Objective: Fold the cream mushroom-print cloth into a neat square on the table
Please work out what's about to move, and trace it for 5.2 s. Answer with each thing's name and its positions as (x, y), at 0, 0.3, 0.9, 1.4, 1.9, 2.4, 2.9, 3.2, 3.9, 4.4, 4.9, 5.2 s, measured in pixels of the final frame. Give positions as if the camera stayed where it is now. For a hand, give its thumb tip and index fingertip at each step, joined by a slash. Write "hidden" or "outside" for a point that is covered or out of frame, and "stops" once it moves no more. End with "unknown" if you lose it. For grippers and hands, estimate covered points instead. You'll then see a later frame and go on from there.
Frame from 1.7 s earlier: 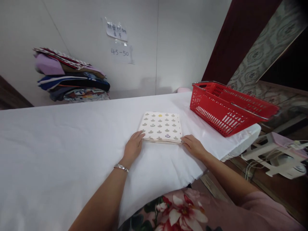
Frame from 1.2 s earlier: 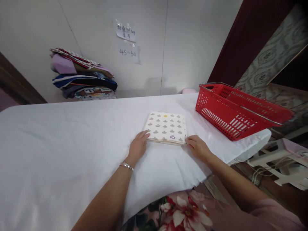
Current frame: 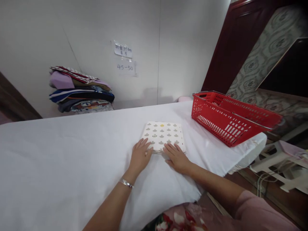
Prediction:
cream mushroom-print cloth: (163, 137) (161, 135) (163, 137) (162, 137) (162, 138) (150, 139) (133, 143) stops
left hand: (151, 148)/(152, 143) (156, 151)/(156, 142) (158, 147)/(156, 142) (155, 141)/(151, 134) (153, 134)/(148, 131) (138, 130)/(133, 131) (122, 136)/(116, 135) (145, 135)/(143, 134) (156, 134)/(154, 134) (157, 132)/(154, 134) (156, 131)/(154, 133) (158, 130)/(154, 131)
right hand: (168, 161)/(163, 149) (165, 148)/(163, 138) (168, 134)/(172, 128) (163, 129)/(166, 122) (161, 130)/(162, 124) (151, 132)/(153, 126) (142, 135)/(141, 132) (161, 128)/(158, 129) (159, 129)/(157, 127) stops

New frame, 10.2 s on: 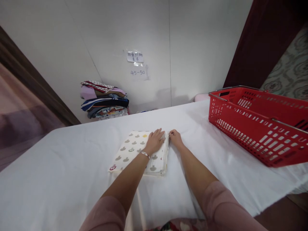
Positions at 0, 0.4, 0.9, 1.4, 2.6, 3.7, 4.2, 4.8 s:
left hand: (163, 138)/(164, 132) (165, 139)/(165, 134) (165, 140)/(166, 134) (165, 140)/(167, 135) (163, 149)/(163, 143) (134, 155)/(134, 149) (123, 158)/(119, 156) (120, 147)/(116, 147)
right hand: (170, 134)/(169, 134) (169, 136)/(167, 132) (168, 135)/(166, 133) (169, 135)/(166, 131) (168, 135)/(165, 133) (152, 159)/(152, 150) (149, 178)/(147, 163) (135, 183)/(133, 166)

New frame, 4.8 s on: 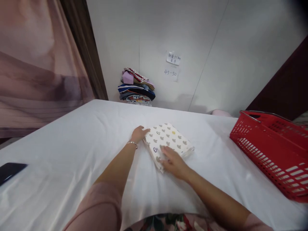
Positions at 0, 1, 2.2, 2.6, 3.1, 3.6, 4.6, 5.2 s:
left hand: (149, 129)/(144, 128) (153, 136)/(150, 129) (166, 158)/(166, 162) (165, 162)/(166, 162) (165, 161)/(165, 162) (164, 163)/(163, 161) (149, 158)/(146, 162) (149, 160)/(146, 163)
right hand: (162, 160)/(161, 147) (192, 154)/(189, 149) (190, 161)/(186, 161) (188, 164)/(185, 160) (189, 162)/(185, 162) (187, 165)/(184, 162) (188, 165)/(185, 164) (190, 158)/(191, 151)

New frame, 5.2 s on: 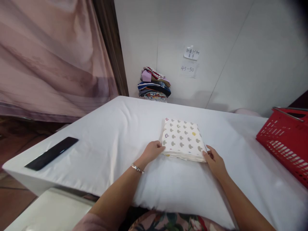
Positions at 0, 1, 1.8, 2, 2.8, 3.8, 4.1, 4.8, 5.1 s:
left hand: (163, 148)/(160, 151) (163, 148)/(161, 147) (164, 144)/(168, 136) (173, 148)/(176, 140) (173, 150)/(174, 141) (173, 149)/(174, 141) (173, 148)/(174, 141) (176, 149)/(178, 143) (178, 152)/(179, 146)
right hand: (204, 152)/(205, 147) (204, 152)/(204, 146) (172, 160)/(172, 144) (176, 160)/(173, 145) (160, 124)/(162, 120) (181, 127)/(183, 122) (182, 134)/(182, 129) (207, 152)/(205, 150) (205, 158)/(204, 154)

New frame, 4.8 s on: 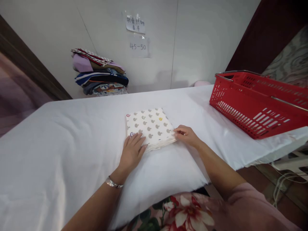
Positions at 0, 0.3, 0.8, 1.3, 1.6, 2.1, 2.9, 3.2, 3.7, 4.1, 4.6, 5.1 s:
left hand: (145, 146)/(146, 138) (148, 147)/(148, 141) (148, 148)/(148, 141) (147, 148)/(149, 141) (147, 147)/(149, 141) (147, 147)/(148, 142) (146, 148)/(148, 148) (148, 150)/(149, 148) (147, 148)/(147, 150) (147, 149)/(147, 152) (145, 148)/(144, 152) (141, 146)/(142, 151)
right hand: (175, 135)/(173, 133) (175, 141)/(174, 137) (176, 139)/(173, 136) (176, 140)/(175, 138) (177, 138)/(175, 137) (177, 139)/(175, 138) (175, 140)/(170, 137) (176, 140)/(170, 137) (177, 140)/(171, 139) (162, 147)/(155, 138) (152, 155)/(146, 143) (147, 132)/(147, 125)

